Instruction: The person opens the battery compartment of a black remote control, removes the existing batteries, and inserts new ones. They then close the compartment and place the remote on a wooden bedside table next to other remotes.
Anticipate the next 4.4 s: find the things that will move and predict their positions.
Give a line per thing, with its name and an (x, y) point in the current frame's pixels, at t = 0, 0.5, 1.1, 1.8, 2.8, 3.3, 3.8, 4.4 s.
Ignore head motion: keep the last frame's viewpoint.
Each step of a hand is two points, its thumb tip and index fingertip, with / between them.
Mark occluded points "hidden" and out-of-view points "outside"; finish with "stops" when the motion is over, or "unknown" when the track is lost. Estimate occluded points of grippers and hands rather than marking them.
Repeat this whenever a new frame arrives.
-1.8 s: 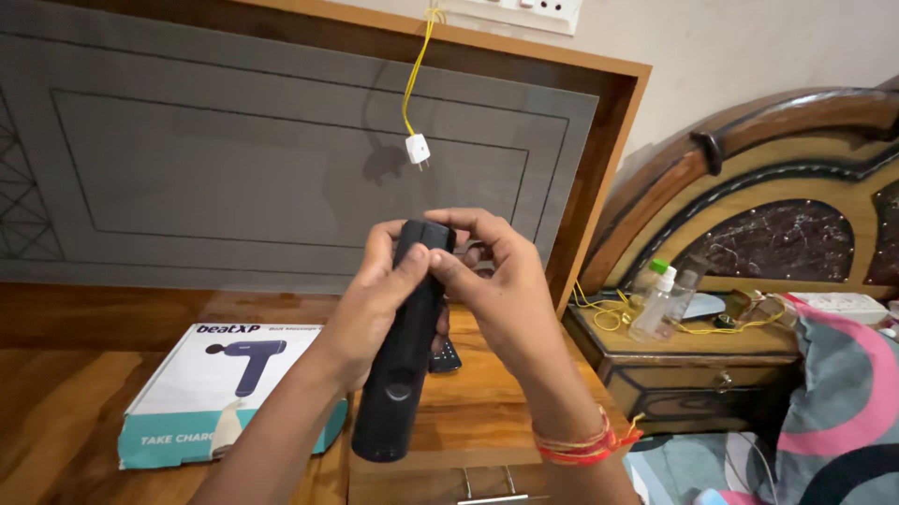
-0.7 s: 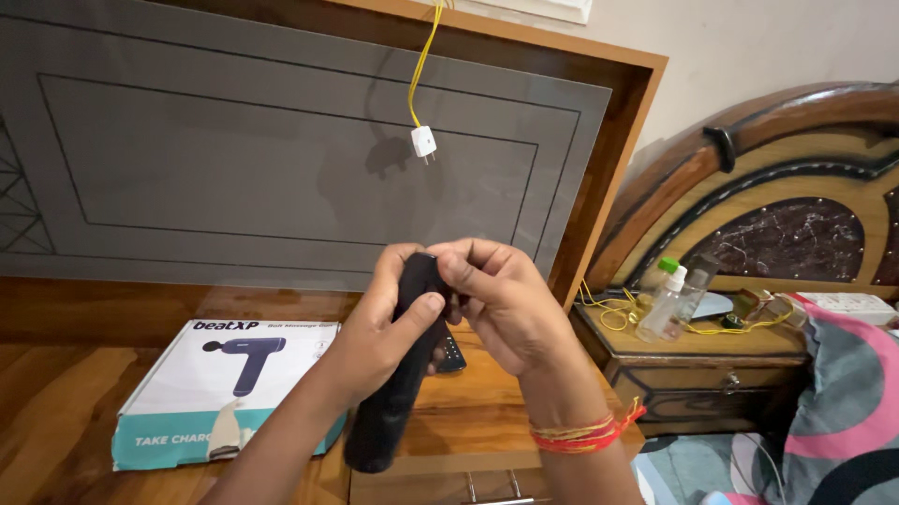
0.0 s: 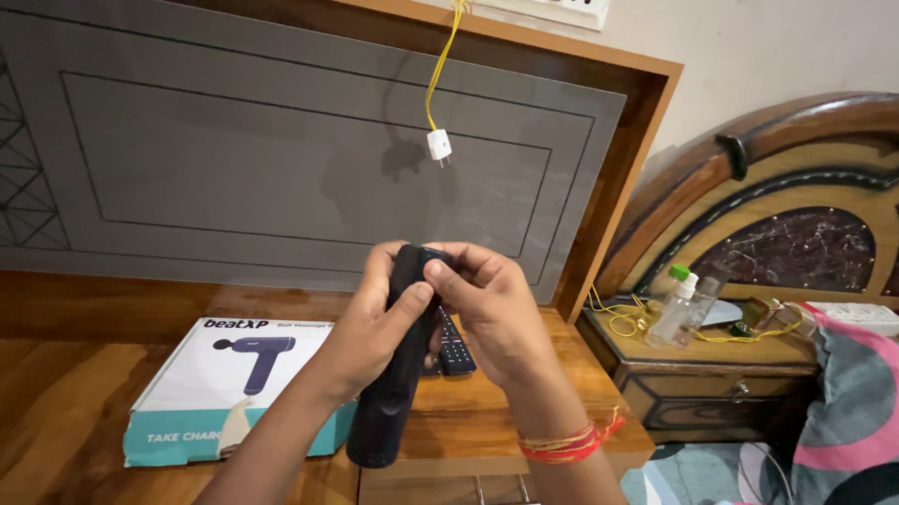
black remote control: (400, 356) (411, 338) (402, 321) (413, 338) (412, 348) (393, 339) (384, 349) (382, 347)
black battery cover: (417, 334) (422, 316) (422, 300) (461, 309) (420, 314) (407, 325) (399, 319) (402, 328)
left hand: (426, 286)/(426, 262) (388, 269)/(405, 231) (364, 256)/(397, 219) (377, 256)/(422, 218) (376, 265)/(414, 223) (354, 254)/(393, 210) (348, 257)/(400, 215) (336, 248)/(409, 202)
right hand: (435, 266)/(422, 258) (408, 295)/(419, 266) (421, 290)/(431, 245) (456, 281)/(442, 256) (413, 296)/(423, 259) (401, 316)/(407, 282) (394, 314)/(404, 280) (394, 327)/(413, 287)

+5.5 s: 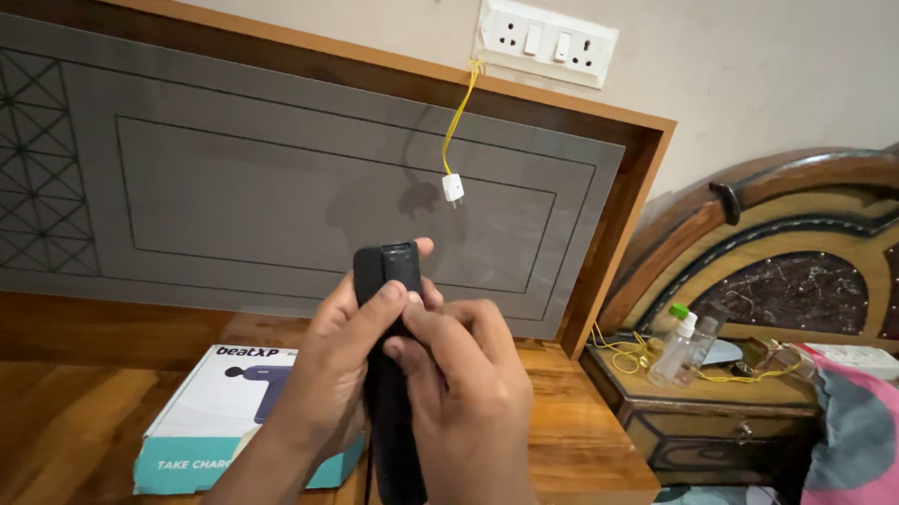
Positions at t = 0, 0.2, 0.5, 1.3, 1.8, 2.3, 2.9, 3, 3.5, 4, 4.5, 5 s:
black remote control: (392, 376) (388, 373) (385, 368) (390, 374) (376, 378) (368, 372) (362, 362) (361, 370) (372, 397) (369, 393) (366, 400) (355, 405)
black battery cover: (402, 341) (396, 340) (394, 338) (402, 348) (387, 339) (382, 366) (392, 363) (391, 371) (430, 398) (464, 385) (480, 388) (482, 385)
left hand: (392, 283)/(422, 248) (382, 284)/(411, 251) (387, 288)/(408, 250) (372, 284)/(422, 253) (385, 304)/(408, 258) (392, 348)/(407, 267) (395, 372)/(414, 276) (379, 367)/(409, 273) (351, 327)/(399, 271) (340, 307)/(393, 264) (354, 312)/(390, 260) (329, 291)/(353, 289)
right hand: (402, 338)/(410, 305) (395, 337)/(403, 305) (389, 340)/(404, 315) (392, 345)/(416, 282) (387, 337)/(398, 283) (386, 369)/(398, 334) (394, 390)/(417, 334) (399, 390)/(418, 329) (434, 364)/(428, 326) (459, 343)/(419, 320) (471, 321)/(446, 335) (514, 291)/(464, 341)

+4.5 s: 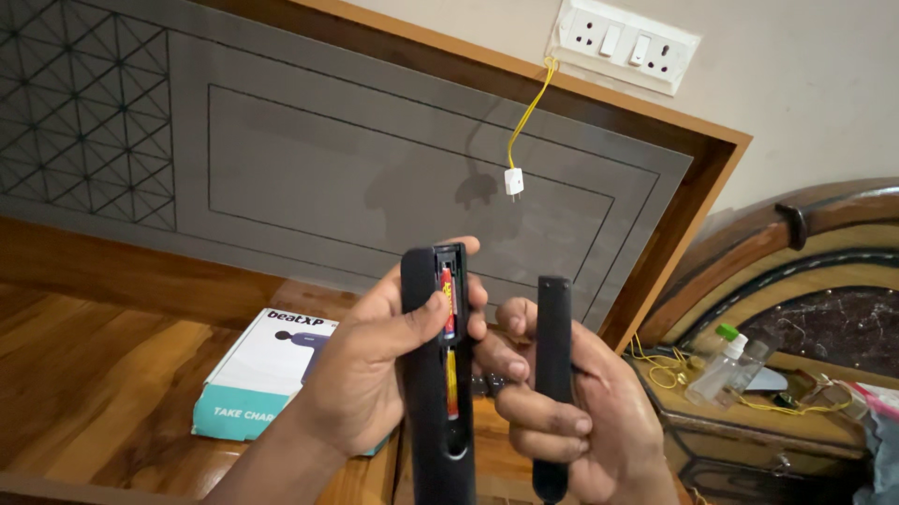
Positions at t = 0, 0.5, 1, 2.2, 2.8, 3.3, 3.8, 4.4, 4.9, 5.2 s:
black remote control: (440, 382) (429, 385) (429, 358) (439, 390) (433, 392) (430, 390) (421, 401) (409, 405) (430, 393) (397, 404)
black battery cover: (552, 386) (557, 383) (546, 375) (493, 354) (460, 358) (447, 360) (441, 382) (433, 388) (451, 377) (426, 399)
left hand: (439, 295)/(471, 250) (416, 273)/(435, 273) (413, 272)/(440, 260) (441, 292)/(468, 286) (445, 301)/(467, 287) (436, 299)/(468, 294) (464, 345)/(450, 309) (465, 374)/(453, 332) (464, 391)/(468, 364) (430, 411)/(438, 405)
right hand: (546, 319)/(524, 329) (598, 294)/(543, 337) (567, 309)/(534, 324) (508, 318)/(498, 300) (458, 340)/(476, 270) (436, 357)/(483, 262) (479, 325)/(456, 315) (471, 357)/(452, 339) (497, 316)/(477, 319) (497, 366)/(471, 348)

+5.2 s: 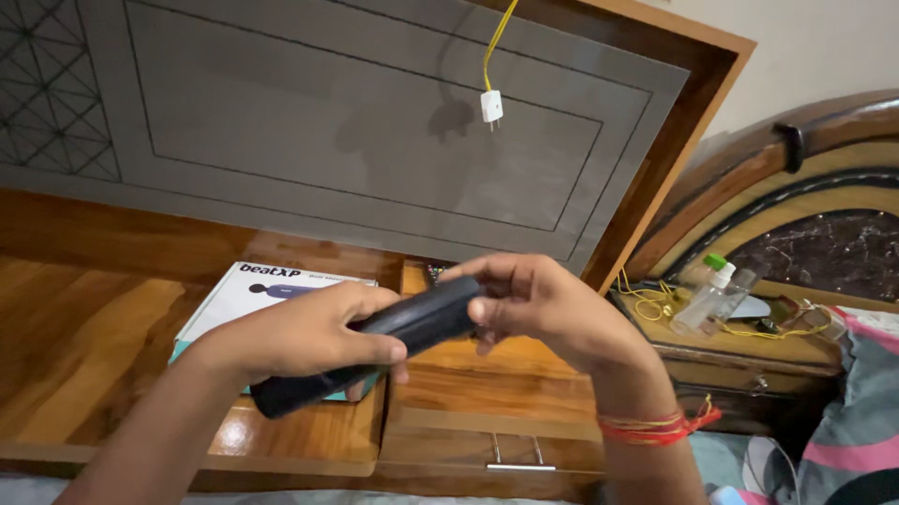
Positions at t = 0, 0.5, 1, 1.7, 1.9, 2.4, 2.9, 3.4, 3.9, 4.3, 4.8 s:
black remote control: (369, 346) (367, 347) (384, 295) (357, 214) (361, 211) (367, 233) (366, 243) (354, 242) (353, 246) (342, 229) (338, 217)
black battery cover: (400, 339) (399, 343) (416, 297) (389, 242) (390, 238) (403, 256) (399, 254) (376, 264) (372, 273) (359, 253) (356, 245)
left hand: (405, 352)/(414, 345) (396, 354)/(412, 349) (345, 249)/(360, 254) (381, 199)/(376, 167) (383, 197)/(382, 162) (365, 189)/(388, 178) (328, 177)/(383, 177) (314, 167)/(362, 190) (337, 178)/(369, 200) (360, 182)/(357, 180) (354, 168)/(347, 163)
right hand: (473, 303)/(447, 286) (462, 324)/(447, 310) (477, 288)/(460, 288) (452, 262)/(425, 261) (447, 273)/(424, 265) (413, 301)/(413, 238) (402, 310)/(402, 246) (379, 383)/(374, 251) (383, 366)/(373, 262) (361, 346)/(375, 264) (374, 307)/(366, 285)

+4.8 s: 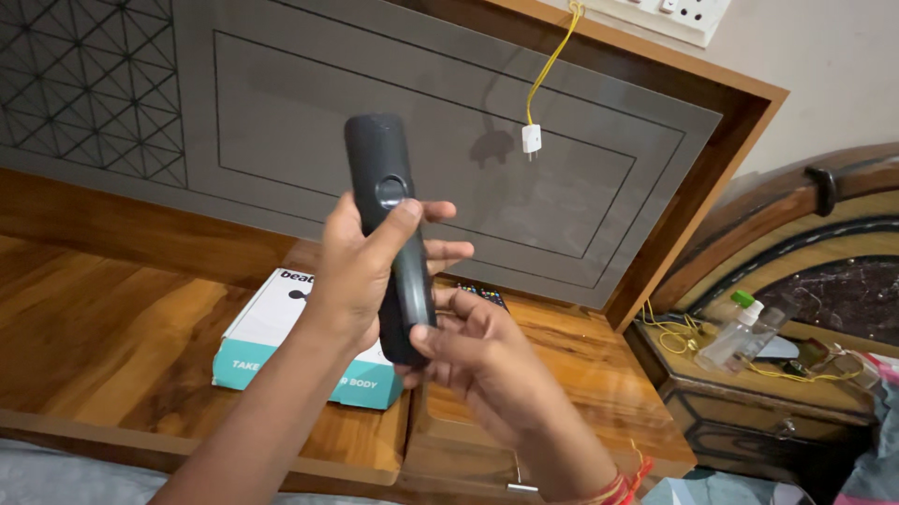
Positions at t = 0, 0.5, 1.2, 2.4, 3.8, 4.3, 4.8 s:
black remote control: (393, 241) (389, 257) (419, 262) (339, 263) (436, 231) stops
black battery cover: (407, 268) (409, 283) (459, 311) (460, 308) (552, 407) (549, 394) (520, 340)
left hand: (413, 199)/(404, 192) (391, 199)/(399, 221) (412, 206)/(442, 224) (333, 207)/(351, 210) (418, 242)/(463, 214) (421, 240)/(466, 216) (427, 228)/(470, 198)
right hand: (421, 328)/(412, 306) (417, 355)/(421, 293) (474, 344)/(470, 345) (472, 326)/(454, 302) (523, 379)/(522, 384) (516, 369)/(510, 372) (493, 340)/(491, 337)

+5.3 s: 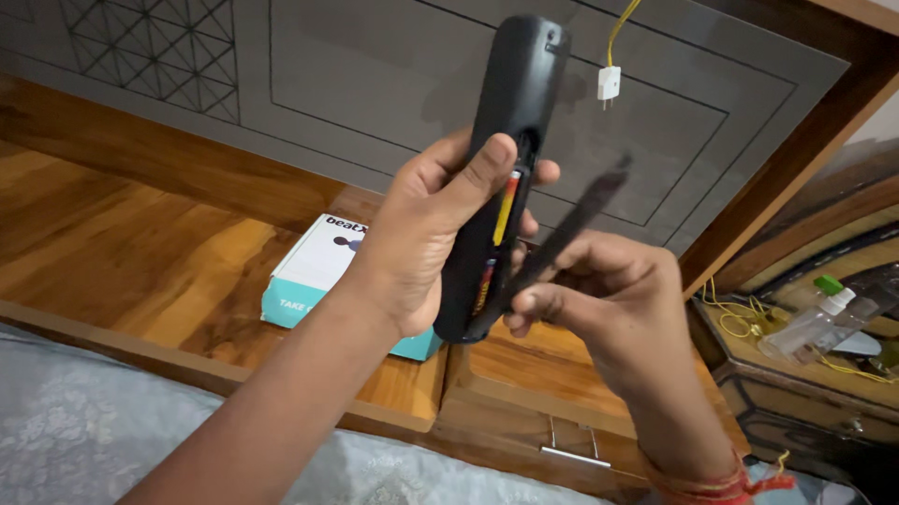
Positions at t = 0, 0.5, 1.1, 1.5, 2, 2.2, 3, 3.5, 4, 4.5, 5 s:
black remote control: (499, 182) (467, 167) (473, 186) (477, 192) (469, 189) (466, 189) (465, 188) (465, 201) (470, 191) (450, 173) (463, 221)
black battery cover: (548, 250) (530, 248) (513, 234) (501, 231) (473, 233) (467, 231) (473, 225) (473, 242) (475, 224) (462, 205) (475, 242)
left hand: (499, 143)/(531, 148) (461, 113)/(494, 131) (469, 128)/(497, 155) (474, 136)/(498, 170) (445, 124)/(489, 156) (435, 118)/(493, 155) (494, 166)/(491, 148) (488, 180)/(495, 161) (485, 149)/(495, 154) (453, 124)/(471, 125) (450, 191)/(464, 186)
right hand: (525, 295)/(530, 284) (514, 287)/(516, 275) (501, 274)/(509, 269) (490, 276)/(500, 261) (478, 273)/(529, 230) (472, 271)/(510, 240) (468, 266)/(492, 250) (467, 276)/(494, 253) (474, 250)/(492, 241) (490, 251)/(482, 231) (460, 289)/(504, 213)

